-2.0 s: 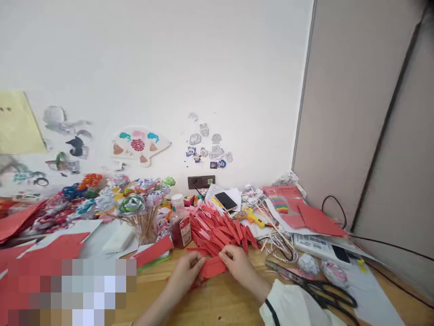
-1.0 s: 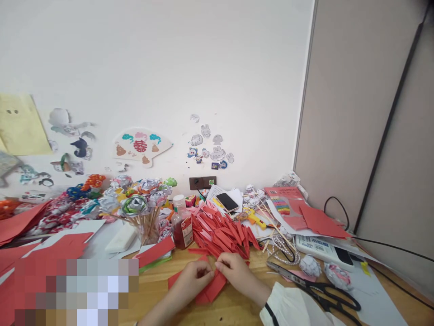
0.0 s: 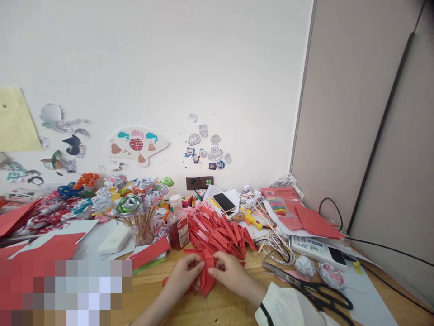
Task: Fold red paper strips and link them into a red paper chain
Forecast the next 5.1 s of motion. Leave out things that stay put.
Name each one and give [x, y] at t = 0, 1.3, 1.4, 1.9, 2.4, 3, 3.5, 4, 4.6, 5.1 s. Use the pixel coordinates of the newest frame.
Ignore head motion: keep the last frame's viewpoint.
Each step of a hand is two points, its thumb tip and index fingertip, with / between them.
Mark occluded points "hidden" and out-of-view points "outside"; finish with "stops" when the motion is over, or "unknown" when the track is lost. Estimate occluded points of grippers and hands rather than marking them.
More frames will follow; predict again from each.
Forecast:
red paper strip: [207, 273] [206, 258] [206, 256] [210, 256] [211, 257] [210, 263] [209, 266] stops
left hand: [208, 261]/[203, 271] [202, 253]/[197, 252] [203, 253]/[199, 251] [204, 255]/[204, 250] [205, 257]/[204, 255] [208, 260]/[206, 257] [207, 260]/[205, 259] [210, 263]/[207, 260] [209, 260]/[205, 265] [208, 261]/[203, 268]
right hand: [211, 271]/[211, 264] [213, 260]/[211, 261] [214, 257]/[213, 259] [218, 253]/[214, 249] [219, 251]/[216, 251] [214, 259]/[208, 256] [213, 262]/[208, 260] stops

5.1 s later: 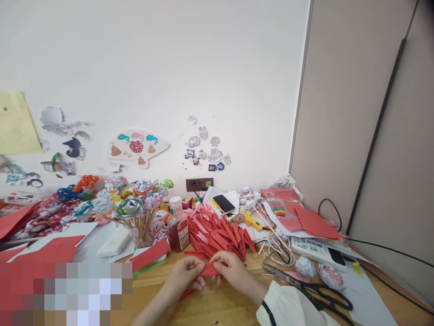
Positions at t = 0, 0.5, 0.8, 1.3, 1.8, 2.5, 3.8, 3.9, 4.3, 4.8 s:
red paper strip: [209, 269] [210, 270] [210, 273] [210, 280] [210, 270] [206, 265] [207, 265] [207, 263] [206, 258] [205, 261]
left hand: [208, 263]/[203, 270] [211, 267]/[206, 273] [211, 266]/[206, 274] [213, 271]/[207, 281] [208, 264]/[202, 271] [205, 261]/[201, 267] [205, 258]/[199, 267] [203, 255]/[196, 266] [201, 256]/[203, 253] [199, 251]/[196, 261]
right hand: [212, 264]/[210, 265] [212, 264]/[210, 266] [210, 267]/[207, 270] [209, 273]/[211, 277] [214, 261]/[214, 270] [211, 269]/[211, 268] [214, 261]/[221, 275] [215, 259]/[222, 273] [215, 256]/[219, 271] [213, 262]/[217, 278]

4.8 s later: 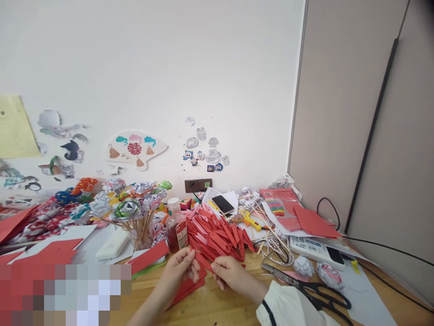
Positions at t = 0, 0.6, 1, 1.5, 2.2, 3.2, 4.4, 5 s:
red paper strip: [203, 262] [206, 271] [204, 267] [204, 272] [199, 264] [197, 260] [195, 255] hidden
red paper strip: [187, 287] [187, 287] [187, 287] [187, 287] [187, 287] [187, 287] [187, 287] [194, 282]
left hand: [198, 252]/[195, 262] [209, 265]/[204, 276] [203, 257]/[200, 272] [206, 261]/[204, 286] [193, 250]/[194, 270] [189, 248]/[188, 265] [184, 243]/[187, 253] [202, 272]/[204, 277]
right hand: [212, 263]/[216, 279] [208, 274]/[216, 288] [208, 272]/[215, 286] [207, 274]/[212, 286] [207, 273]/[216, 286] [209, 270]/[218, 286] [209, 275]/[210, 283] [210, 278]/[209, 285]

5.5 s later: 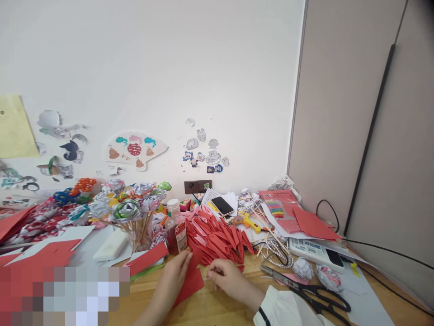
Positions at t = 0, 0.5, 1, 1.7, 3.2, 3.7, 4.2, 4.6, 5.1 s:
red paper strip: [189, 276] [197, 286] [197, 292] [195, 300] [196, 293] [196, 292] [199, 294] [198, 294] [194, 295]
left hand: [192, 255]/[192, 264] [202, 265]/[200, 275] [206, 266]/[201, 277] [209, 275]/[204, 286] [211, 271]/[206, 282] [210, 270]/[206, 281] [211, 273]/[206, 287] [209, 270]/[203, 285] [208, 268]/[204, 283]
right hand: [210, 273]/[208, 279] [209, 269]/[213, 281] [210, 271]/[207, 271] [207, 276]/[208, 277] [212, 269]/[209, 268] [212, 269]/[209, 266] [213, 269]/[211, 270] [209, 272]/[207, 265] [208, 275]/[202, 268]

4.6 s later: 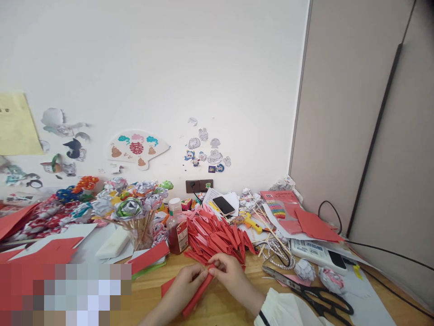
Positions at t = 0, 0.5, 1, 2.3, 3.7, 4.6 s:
red paper strip: [199, 293] [195, 295] [201, 287] [204, 280] stops

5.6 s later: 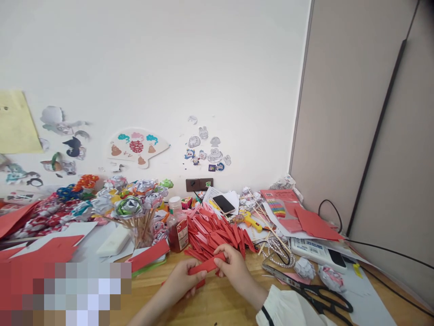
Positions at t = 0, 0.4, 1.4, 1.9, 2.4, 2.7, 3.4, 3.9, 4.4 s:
red paper strip: [207, 265] [209, 259] [208, 258] [209, 259] [208, 260] [208, 260] [208, 257] [219, 265] [211, 252]
left hand: [211, 269]/[200, 276] [205, 259]/[192, 270] [206, 261]/[196, 265] [205, 257]/[198, 263] [204, 256]/[195, 265] [204, 256]/[194, 263] [204, 257]/[198, 253] [213, 272]/[208, 267] [204, 258]/[202, 253]
right hand: [215, 259]/[215, 254] [217, 255]/[218, 252] [218, 253]/[222, 256] [218, 255]/[221, 258] [217, 256]/[220, 259] [217, 255]/[220, 258] [218, 250]/[223, 252] [207, 272]/[207, 288] [227, 240]/[227, 255]

